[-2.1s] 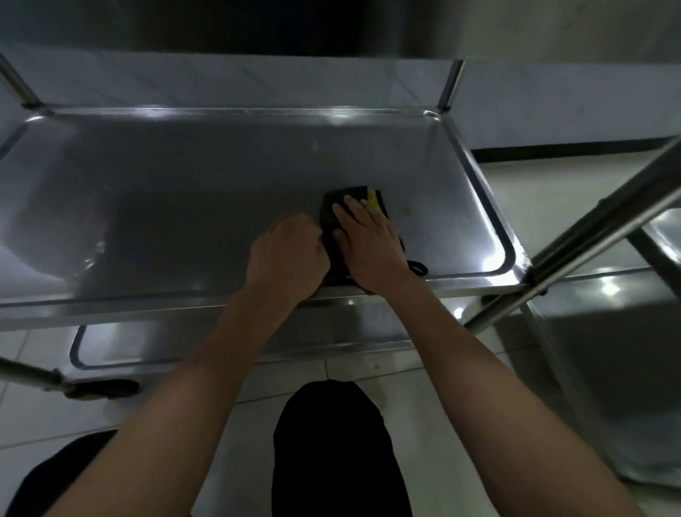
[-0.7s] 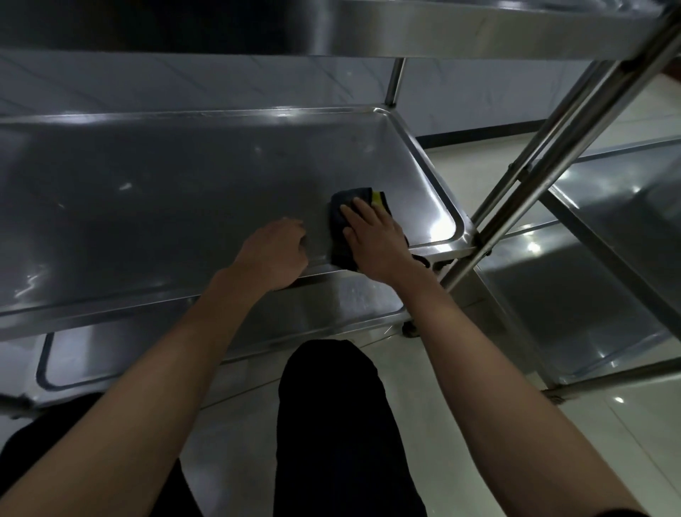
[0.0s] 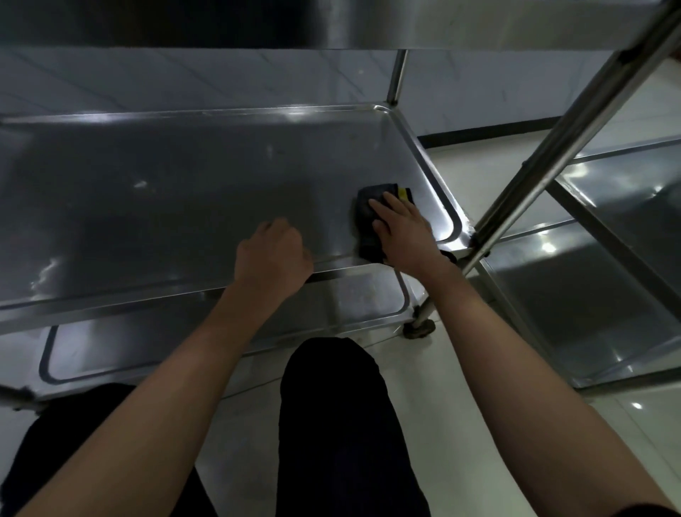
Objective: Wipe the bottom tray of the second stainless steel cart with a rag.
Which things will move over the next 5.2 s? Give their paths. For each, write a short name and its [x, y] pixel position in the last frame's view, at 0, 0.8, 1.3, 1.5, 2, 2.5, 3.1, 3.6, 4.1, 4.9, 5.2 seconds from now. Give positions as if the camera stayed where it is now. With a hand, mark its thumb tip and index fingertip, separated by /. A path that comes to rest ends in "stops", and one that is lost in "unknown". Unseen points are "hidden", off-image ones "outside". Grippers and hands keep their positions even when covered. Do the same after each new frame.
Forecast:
dark grey rag with yellow stripe: [382, 219] [354, 216] [233, 226] [272, 220] [396, 196] [385, 187] [214, 184] [208, 188] [349, 185] [398, 225] [370, 237]
left hand: [298, 245]/[289, 251] [247, 245]/[246, 236] [187, 262]/[194, 261] [208, 247]/[210, 249] [327, 222]/[320, 224] [311, 225]/[315, 223] [185, 240]/[200, 230] [176, 246]/[181, 230] [325, 264]/[300, 247] [338, 263]/[311, 241] [332, 268]/[312, 236]
right hand: [378, 221]/[374, 202] [342, 220]/[341, 204] [224, 235]/[218, 208] [263, 225]/[259, 201] [393, 200]/[390, 181] [379, 190]/[376, 173] [203, 189]/[194, 170] [198, 189]/[192, 172] [345, 186]/[342, 168] [393, 230]/[392, 216] [360, 251]/[364, 227]

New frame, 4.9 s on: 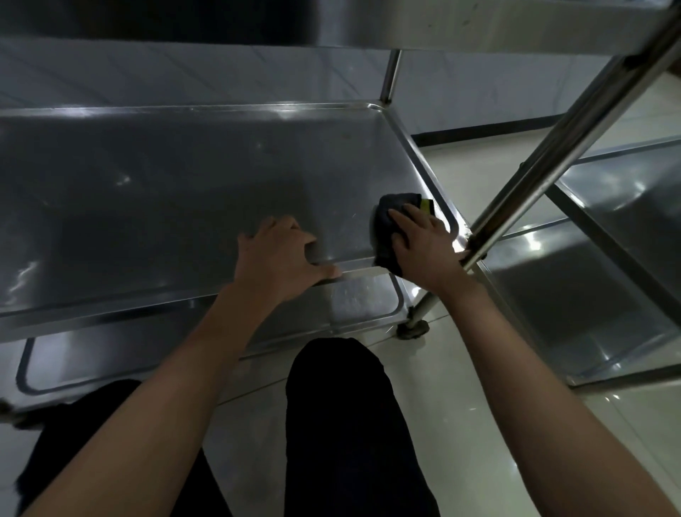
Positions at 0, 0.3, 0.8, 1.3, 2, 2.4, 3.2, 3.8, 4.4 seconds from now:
dark grey rag with yellow stripe: [402, 228] [375, 241] [341, 250] [338, 280] hidden hidden hidden hidden hidden
left hand: [344, 269]/[314, 246] [338, 274]/[315, 240] [307, 269]/[295, 238] [158, 302]/[166, 261] unknown
right hand: [398, 234]/[395, 219] [365, 255]/[368, 230] [344, 273]/[339, 244] [336, 306]/[321, 246] unknown

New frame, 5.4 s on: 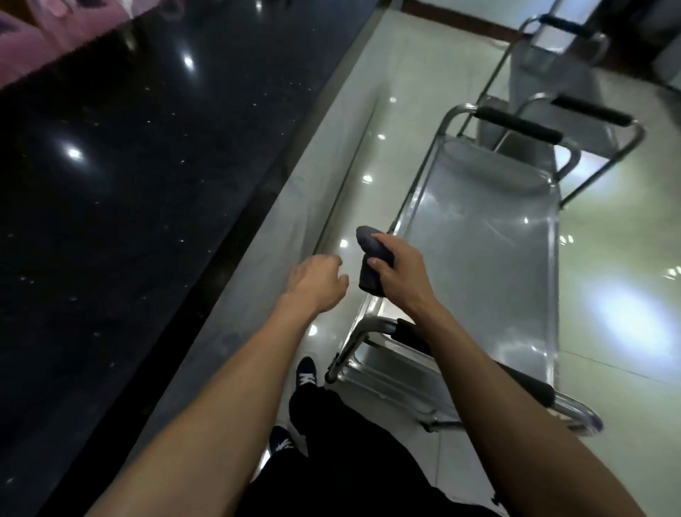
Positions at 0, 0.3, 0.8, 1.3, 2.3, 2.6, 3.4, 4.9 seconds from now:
dark grey rag with yellow stripe: [372, 258] [396, 259] [438, 273] [460, 277] [508, 268] [493, 270] [481, 282] [494, 314]
left hand: [343, 276]/[336, 271] [359, 268]/[353, 260] [387, 269]/[379, 264] [420, 255]/[418, 247] [459, 255]/[471, 259] [457, 262]/[469, 266] [451, 267]/[458, 280] [486, 275]/[495, 279]
right hand: [371, 263]/[368, 240] [395, 264]/[396, 240] [438, 276]/[442, 255] [458, 280]/[464, 260] [503, 269]/[518, 262] [490, 270]/[506, 267] [477, 281]/[495, 282] [491, 312]/[505, 311]

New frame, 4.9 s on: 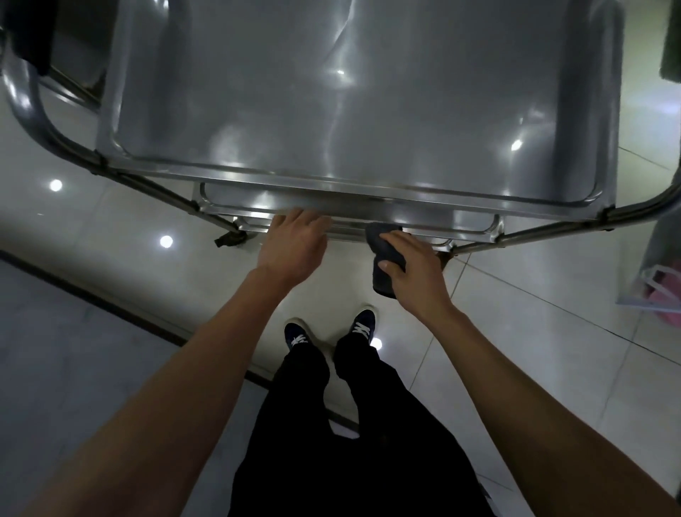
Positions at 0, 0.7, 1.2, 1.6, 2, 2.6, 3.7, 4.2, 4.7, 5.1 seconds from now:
dark grey rag with yellow stripe: [386, 257] [330, 214] [326, 193] [325, 193] [319, 197] [280, 191] [269, 178] [354, 178] [348, 172] [286, 161]
left hand: [319, 237]/[324, 220] [282, 220]/[281, 207] [290, 195]/[287, 188] [291, 199]/[290, 191] [273, 208]/[273, 199] [236, 208]/[226, 207] [251, 204]/[249, 197] [310, 194]/[308, 189] [304, 194]/[304, 188] [239, 196]/[239, 194]
right hand: [385, 263]/[383, 237] [325, 221]/[326, 201] [316, 199]/[321, 182] [320, 196]/[320, 177] [315, 201]/[313, 182] [273, 196]/[270, 179] [262, 180]/[257, 165] [349, 181]/[349, 165] [343, 174]/[343, 158] [278, 164]/[275, 148]

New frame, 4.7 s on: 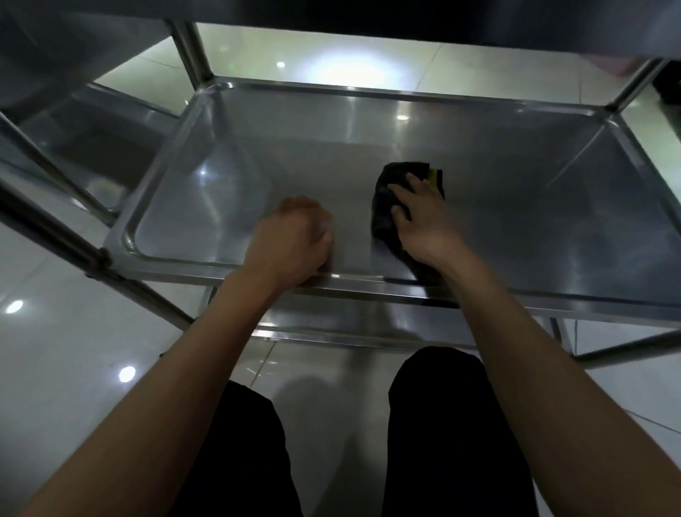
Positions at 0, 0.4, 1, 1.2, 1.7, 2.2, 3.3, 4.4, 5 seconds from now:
dark grey rag with yellow stripe: [405, 203] [293, 187] [172, 182] [206, 184] [375, 181] [418, 204] [432, 217] [659, 249] [538, 213]
left hand: [327, 232]/[326, 228] [195, 238]/[197, 240] [178, 251]/[188, 252] [178, 249]/[192, 253] [325, 233]/[322, 234] [396, 299]/[380, 255] [404, 255]/[397, 229] [538, 251]/[526, 257] [422, 219]/[414, 218]
right hand: [397, 203]/[394, 181] [279, 188]/[275, 169] [158, 186]/[148, 173] [192, 183]/[182, 168] [369, 185]/[363, 167] [414, 207]/[405, 187] [429, 223]/[421, 200] [665, 264]/[647, 239] [531, 214]/[523, 192]

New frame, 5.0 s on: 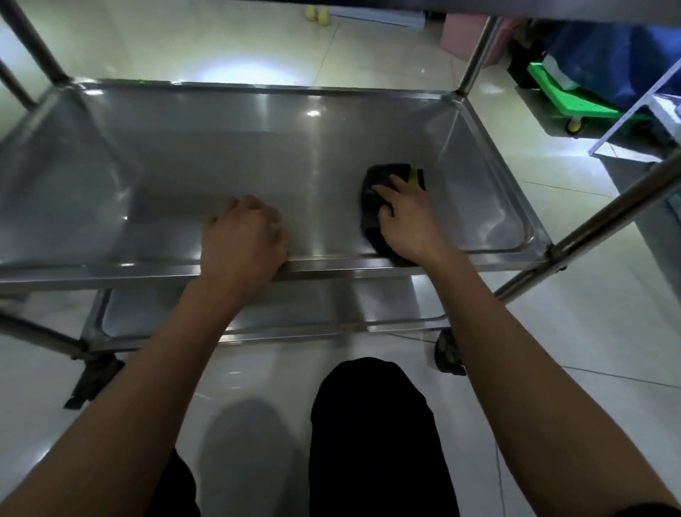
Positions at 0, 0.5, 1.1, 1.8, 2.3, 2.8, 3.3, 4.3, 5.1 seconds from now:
dark grey rag with yellow stripe: [392, 204] [288, 203] [459, 194] [407, 164] [244, 175] [353, 164] [472, 159] [433, 223] [204, 236]
left hand: [277, 229]/[273, 230] [249, 245]/[244, 253] [392, 214]/[384, 204] [346, 203]/[334, 214] [229, 227]/[229, 238] [336, 220]/[331, 227] [404, 230]/[386, 227] [347, 225]/[344, 232] [134, 271]/[143, 265]
right hand: [385, 207]/[377, 186] [287, 205]/[272, 185] [459, 199]/[449, 181] [405, 167]/[392, 152] [248, 181]/[226, 170] [357, 166]/[341, 153] [472, 158]/[460, 146] [425, 229]/[421, 209] [172, 258]/[186, 214]

